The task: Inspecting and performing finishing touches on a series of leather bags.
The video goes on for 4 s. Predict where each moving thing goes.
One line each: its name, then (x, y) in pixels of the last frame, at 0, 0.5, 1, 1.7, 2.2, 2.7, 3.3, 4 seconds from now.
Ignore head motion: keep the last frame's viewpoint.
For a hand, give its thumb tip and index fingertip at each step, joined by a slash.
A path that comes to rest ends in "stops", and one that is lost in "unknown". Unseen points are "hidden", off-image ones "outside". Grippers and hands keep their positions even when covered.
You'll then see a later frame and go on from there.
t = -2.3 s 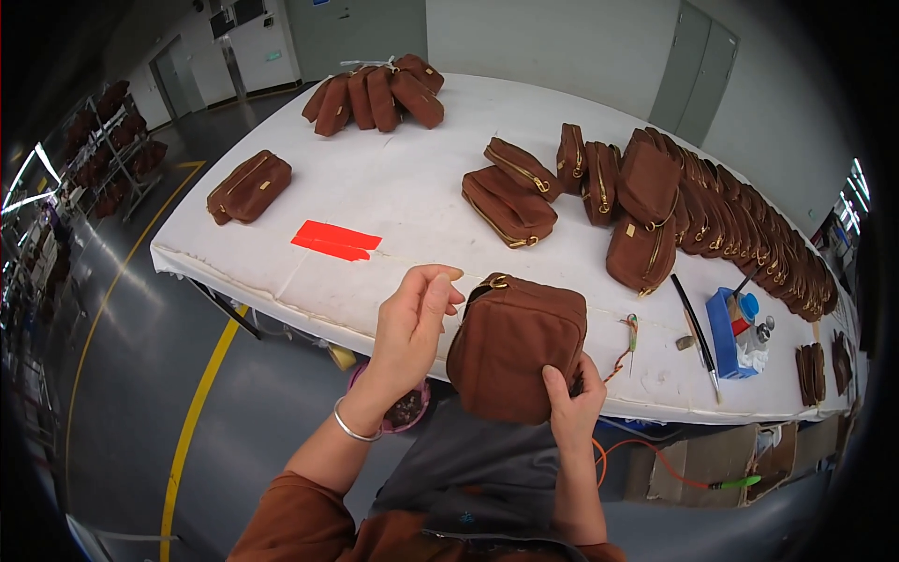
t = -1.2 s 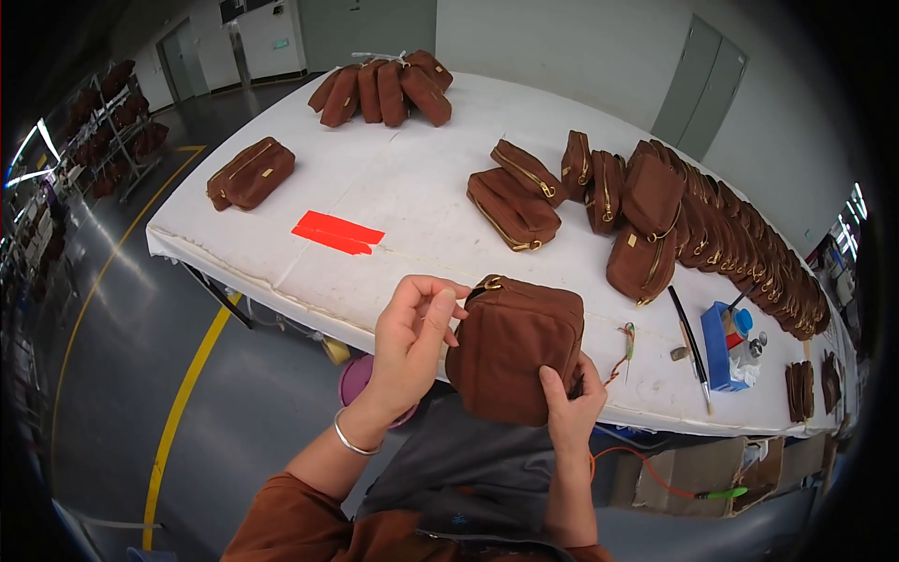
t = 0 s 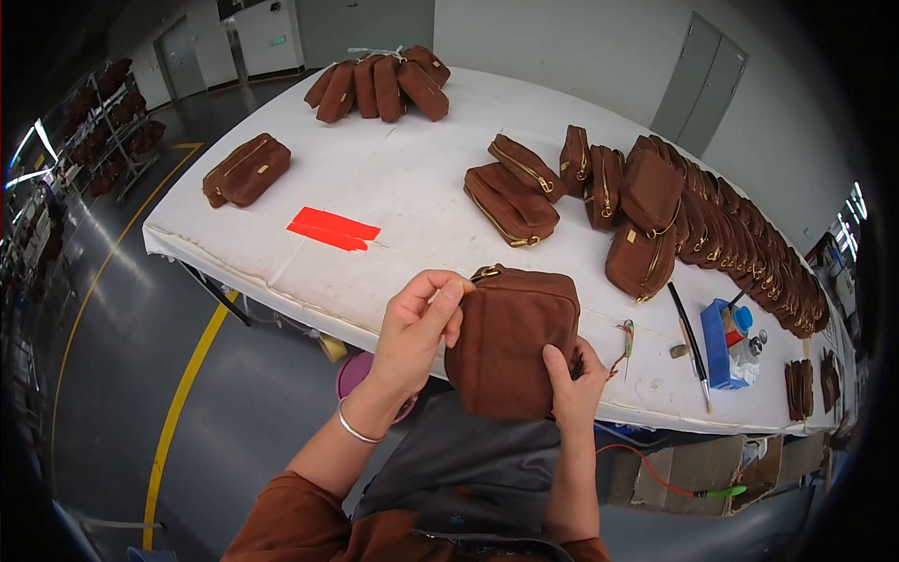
brown leather zip pouch: (511, 341) (520, 330) (517, 317) (481, 294) (492, 293) stops
metal thread snips on a cord: hidden hidden hidden hidden hidden (599, 345) (560, 314) (546, 320)
left hand: (457, 281)/(470, 284) (476, 249)/(487, 260) (455, 252)/(462, 261) (431, 319)/(438, 326) (466, 352)/(469, 362) (397, 397)/(396, 386) (416, 348)/(410, 345) (447, 283)/(438, 283)
right hand: (548, 348)/(556, 336) (553, 322)/(552, 325) (546, 288)/(554, 291) (480, 345)/(497, 318) (512, 319)/(515, 305) (595, 311)/(609, 293) (540, 299)/(545, 300) (515, 314)/(541, 302)

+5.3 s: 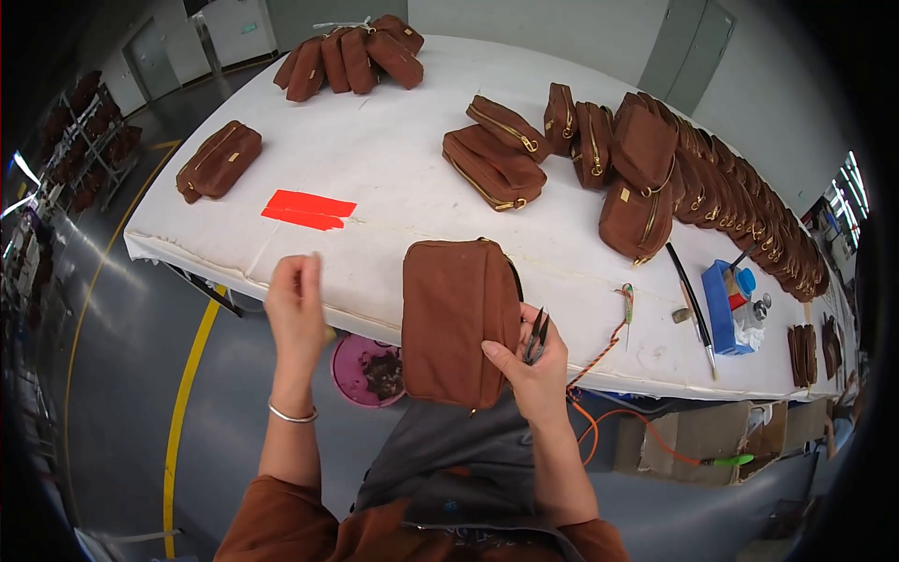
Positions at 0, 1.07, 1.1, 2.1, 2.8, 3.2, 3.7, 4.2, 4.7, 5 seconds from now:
brown leather zip pouch: (458, 323) (544, 251) (533, 257) (513, 292) (512, 302) (512, 313) (469, 323) (464, 302) (542, 316) (530, 322)
metal thread snips on a cord: (535, 341) (615, 297) (606, 300) (569, 350) (574, 355) (583, 347) (559, 315) (548, 358) (610, 374) (608, 379)
left hand: (313, 260)/(314, 272) (507, 291)/(497, 223) (499, 296)/(488, 230) (458, 344)/(441, 299) (439, 332)/(432, 301) (444, 330)/(443, 299) (417, 293)/(416, 237) (411, 280)/(391, 257) (482, 367)/(478, 314) (479, 380)/(472, 321)
right hand: (488, 341)/(507, 306) (582, 283)/(583, 262) (567, 289)/(564, 272) (536, 352)/(544, 315) (547, 358)/(547, 330) (568, 348)/(552, 332) (541, 313)/(522, 317) (543, 348)/(554, 311) (582, 363)/(605, 326) (582, 365)/(600, 328)

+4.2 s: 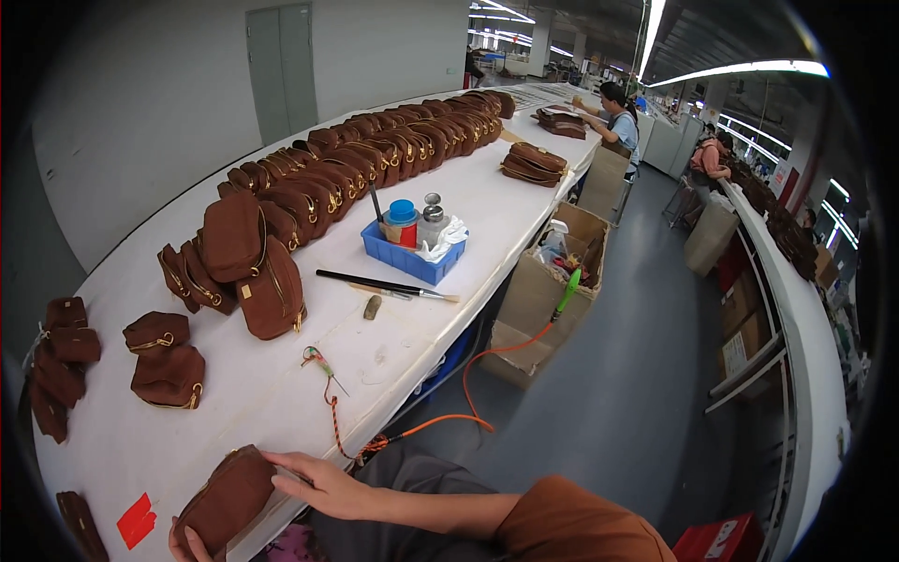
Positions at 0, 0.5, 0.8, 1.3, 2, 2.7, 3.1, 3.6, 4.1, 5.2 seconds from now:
brown leather zip pouch: (225, 503) (249, 470) (247, 482) (234, 480) (233, 490) (230, 489) (230, 489) (233, 487) (224, 488) (210, 490)
metal thread snips on a cord: (295, 478) (337, 439) (338, 443) (299, 425) (281, 420) (293, 437) (292, 438) (294, 436) (292, 435) (240, 436)
left hand: (187, 527)/(176, 520) (263, 534)/(220, 513) (269, 543)/(220, 522) (227, 519)/(189, 501) (184, 510)/(185, 500) (215, 459)/(208, 456) (167, 508)/(168, 511) outside/(244, 559) (269, 525)/(247, 524) (202, 534)/(206, 516)
right hand: (277, 481)/(265, 446) (308, 460)/(301, 413) (308, 461)/(300, 418) (275, 443)/(263, 405) (257, 438)/(250, 415) (270, 454)/(268, 438) (270, 453)/(268, 439) (271, 447)/(268, 433) (269, 449)/(267, 433) (213, 449)/(196, 400)

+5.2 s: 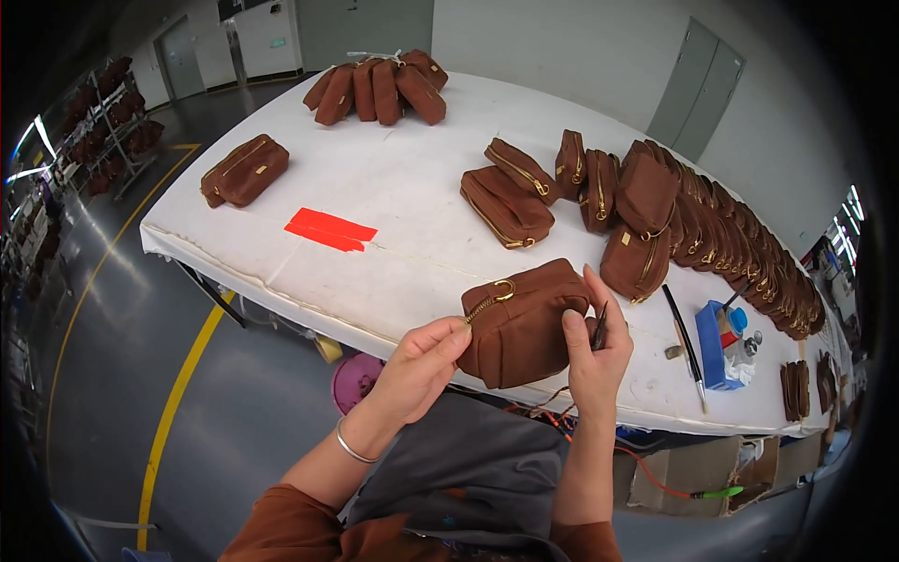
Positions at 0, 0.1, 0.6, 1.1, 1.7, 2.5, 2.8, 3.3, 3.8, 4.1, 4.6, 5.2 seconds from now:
brown leather zip pouch: (523, 323) (520, 325) (532, 341) (521, 329) (501, 332) (495, 343) (491, 355) (484, 365) (487, 373) (477, 375) (457, 373) (449, 384)
metal thread snips on a cord: (600, 330) (595, 335) (606, 357) (617, 369) (585, 384) (573, 384) (558, 391) (550, 398) (547, 406) (541, 406) (558, 382) (596, 324)
left hand: (459, 331)/(484, 328) (464, 329)/(490, 323) (484, 335)/(504, 345) (511, 386)/(505, 384) (486, 396)/(498, 361) (441, 337)/(469, 325) (436, 345)/(469, 333) (438, 362)/(471, 354) (450, 376)/(476, 365) (464, 373)/(472, 350) (426, 355)/(435, 335) (413, 351)/(424, 335)
right hand: (570, 310)/(598, 271) (560, 313)/(579, 279) (575, 333)/(591, 303) (576, 353)/(598, 317) (557, 367)/(566, 345) (548, 374)/(558, 355) (527, 395)/(538, 361) (516, 416)/(531, 371) (509, 426)/(523, 378) (505, 425)/(518, 383) (533, 381)/(539, 363) (581, 326)/(587, 307)

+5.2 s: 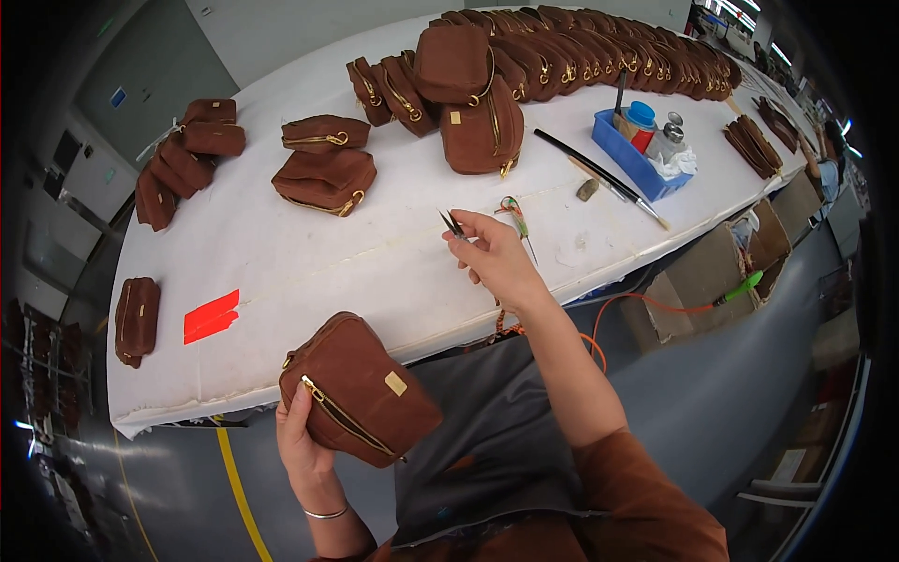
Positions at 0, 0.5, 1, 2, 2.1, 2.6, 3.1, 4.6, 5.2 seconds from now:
brown leather zip pouch: (360, 389) (364, 397) (412, 428) (431, 433) (431, 433) (430, 433) (423, 427) (422, 421) (426, 415)
metal thread snips on a cord: (459, 232) (444, 250) stops
green-handled awl on a cord: (518, 221) (524, 213) (532, 203) (472, 335) (472, 335) (471, 342) (491, 438) (487, 358) (479, 421)
left hand: (302, 386)/(307, 363) (314, 394)/(314, 369) (393, 416)/(388, 387) (424, 432)/(427, 404) (428, 429)/(429, 402) (425, 425)/(427, 400) (403, 411)/(406, 388) (413, 417)/(409, 388) (399, 398)/(398, 377)
right hand: (449, 242)/(450, 216) (502, 223)/(501, 192) (522, 240)/(520, 226) (444, 376)/(441, 355) (445, 375)/(443, 356) (441, 385)/(441, 361) (431, 416)/(444, 421) (442, 383)/(455, 357) (426, 403)/(442, 403)

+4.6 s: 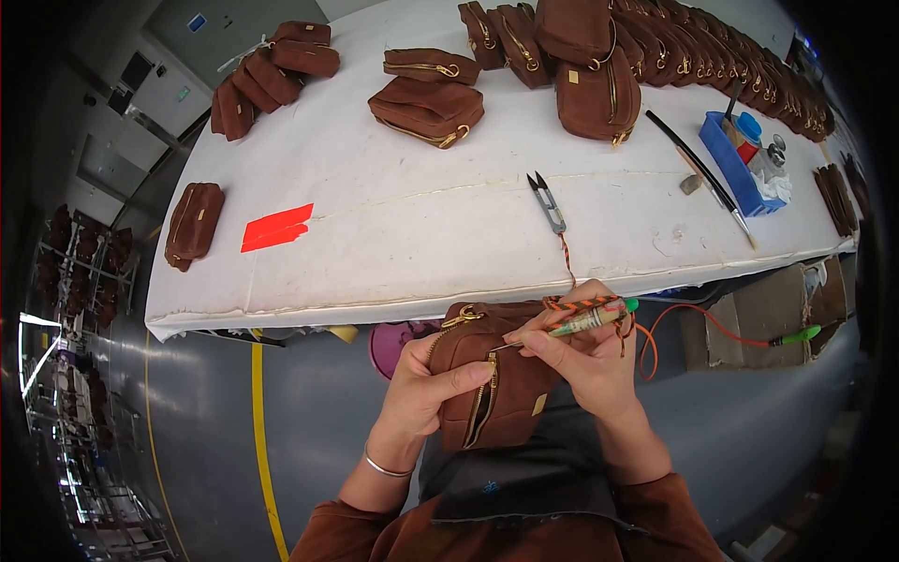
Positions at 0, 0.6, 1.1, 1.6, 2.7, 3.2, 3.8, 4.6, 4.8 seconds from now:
brown leather zip pouch: (493, 375) (497, 370) (487, 345) (487, 344) (482, 344) (463, 328) (444, 312) (429, 292) (431, 291)
green-handled awl on a cord: (584, 322) (560, 388) (589, 335) (586, 341) (584, 360) (582, 361) (616, 347) (551, 298) (551, 293)
left hand: (486, 368)/(488, 336) (474, 345)/(478, 322) (478, 354)/(478, 322) (481, 355)/(481, 323) (467, 345)/(467, 318) unknown
right hand: (531, 337)/(550, 313) (507, 356)/(527, 360) (539, 332)/(562, 318) (533, 336)/(560, 322) (520, 344)/(544, 337) (517, 344)/(539, 337) (549, 335)/(574, 324) (493, 302)/(486, 286) (497, 297)/(490, 285)

